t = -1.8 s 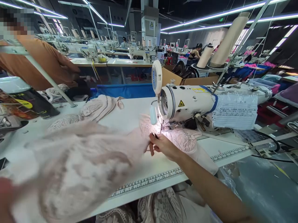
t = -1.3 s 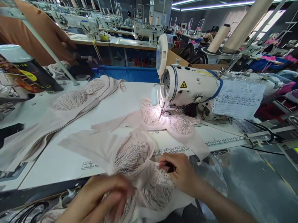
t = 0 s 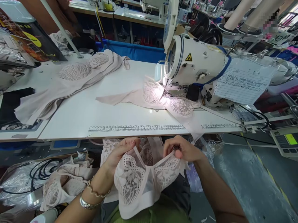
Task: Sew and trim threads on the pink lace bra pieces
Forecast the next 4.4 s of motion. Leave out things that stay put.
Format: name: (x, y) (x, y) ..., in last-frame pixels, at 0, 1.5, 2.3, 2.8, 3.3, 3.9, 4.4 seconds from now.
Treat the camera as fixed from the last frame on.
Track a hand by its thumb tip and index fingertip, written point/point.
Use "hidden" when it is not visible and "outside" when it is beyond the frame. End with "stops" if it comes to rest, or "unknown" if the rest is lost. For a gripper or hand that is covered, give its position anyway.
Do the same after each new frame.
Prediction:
thread snips: (176, 148) (193, 158) (189, 148) (188, 152) (193, 152) (199, 149) (203, 143)
pink lace bra piece: (148, 177) (153, 163) (153, 160) (165, 164) (171, 162) (178, 162) (179, 161)
left hand: (137, 142)/(127, 153) (141, 148)/(139, 149) (139, 147)/(136, 149) (162, 166)/(165, 152) (167, 149)/(167, 160) (169, 150)/(170, 153) (180, 145)/(180, 151)
right hand: (174, 160)/(167, 161) (182, 165)/(182, 167) (179, 143)/(178, 146) (175, 155)/(179, 161) (179, 155)/(180, 150) (182, 148)/(190, 148) (194, 138)/(189, 148)

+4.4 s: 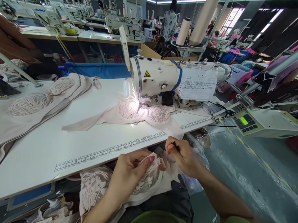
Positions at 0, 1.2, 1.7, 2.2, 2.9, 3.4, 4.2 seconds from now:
thread snips: (176, 147) (208, 194) (171, 163) (158, 156) (156, 109) (151, 115) (151, 112)
pink lace bra piece: (151, 177) (162, 179) (132, 175) (140, 163) (141, 125) stops
left hand: (156, 156)/(159, 162) (144, 153)/(153, 142) unknown
right hand: (166, 146)/(167, 156) outside/(195, 194) (163, 175)/(175, 171) (163, 153)/(162, 157) (155, 109)/(151, 109) (155, 112)/(144, 112) (150, 113)/(150, 114)

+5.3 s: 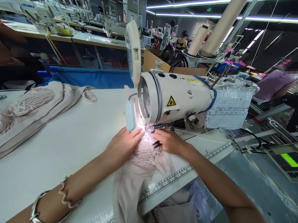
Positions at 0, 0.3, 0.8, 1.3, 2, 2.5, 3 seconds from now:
pink lace bra piece: (144, 147) (147, 151) (140, 153) (140, 152) (139, 150) (135, 145) (130, 142)
left hand: (136, 140)/(147, 136) (146, 152)/(154, 147) (143, 144)/(147, 144) (142, 143)/(149, 142) (142, 143)/(145, 143) (144, 147)/(144, 143) (143, 145)/(148, 143)
right hand: (159, 139)/(149, 137) (162, 141)/(150, 137) (157, 141)/(149, 137) (156, 138)/(149, 140) (158, 139)/(150, 141) (159, 139)/(151, 143) (158, 139)/(152, 143)

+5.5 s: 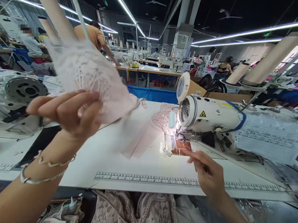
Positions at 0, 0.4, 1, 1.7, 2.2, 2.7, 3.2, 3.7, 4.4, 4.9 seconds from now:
thread snips: hidden (188, 187) (179, 168) (164, 164) (176, 166) (167, 166) (169, 173) (152, 169) (178, 172) (185, 143)
pink lace bra piece: (93, 84) (165, 168) (175, 171) (167, 170) (171, 172) (167, 171) (167, 178) (157, 170) (170, 173) (188, 166)
left hand: (95, 101)/(93, 107) (135, 122)/(131, 112) (164, 177)/(160, 163) unknown
right hand: (196, 157)/(185, 153) (176, 197)/(184, 215) (171, 162)/(177, 170) (165, 167)/(166, 171) (167, 166)/(178, 174) (159, 166)/(165, 173) (161, 174)/(172, 181) (149, 172)/(158, 179) (173, 174)/(176, 182) (185, 144)/(184, 146)

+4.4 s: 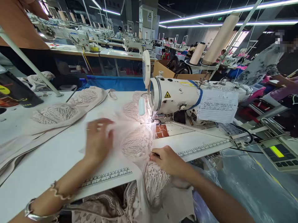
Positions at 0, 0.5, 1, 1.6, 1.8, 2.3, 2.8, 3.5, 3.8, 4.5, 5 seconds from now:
thread snips: (156, 154) (161, 127) (159, 131) (155, 135) (155, 136) (155, 136) (159, 135) (162, 133) (165, 147) (161, 135) (162, 134)
pink lace bra piece: (143, 160) (163, 149) (160, 149) (163, 151) (162, 152) (163, 152) (164, 153) (157, 145) (156, 146) (157, 141) (156, 139)
left hand: (115, 130)/(115, 122) (157, 142)/(161, 138) (155, 139)/(154, 131) (155, 139)/(156, 132) (155, 139)/(155, 127) (155, 138)/(154, 128) (150, 142)/(156, 137) (150, 136)/(153, 134) (152, 140)/(154, 137) (152, 137)/(154, 134) (152, 138)/(154, 131)
right hand: (151, 157)/(154, 164) (161, 128)/(160, 130) (159, 130)/(158, 131) (158, 132)/(153, 128) (159, 132)/(153, 127) (159, 133)/(153, 127) (162, 133)/(155, 131) (163, 132)/(159, 133) (163, 140)/(165, 145) (164, 135)/(154, 128) (162, 133)/(154, 130)

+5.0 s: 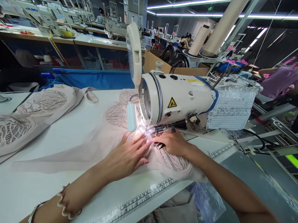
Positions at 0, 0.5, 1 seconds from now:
thread snips: (161, 145) (161, 142) (167, 152)
right hand: (161, 143)/(150, 141) (162, 138)/(156, 138) (168, 144)/(155, 145)

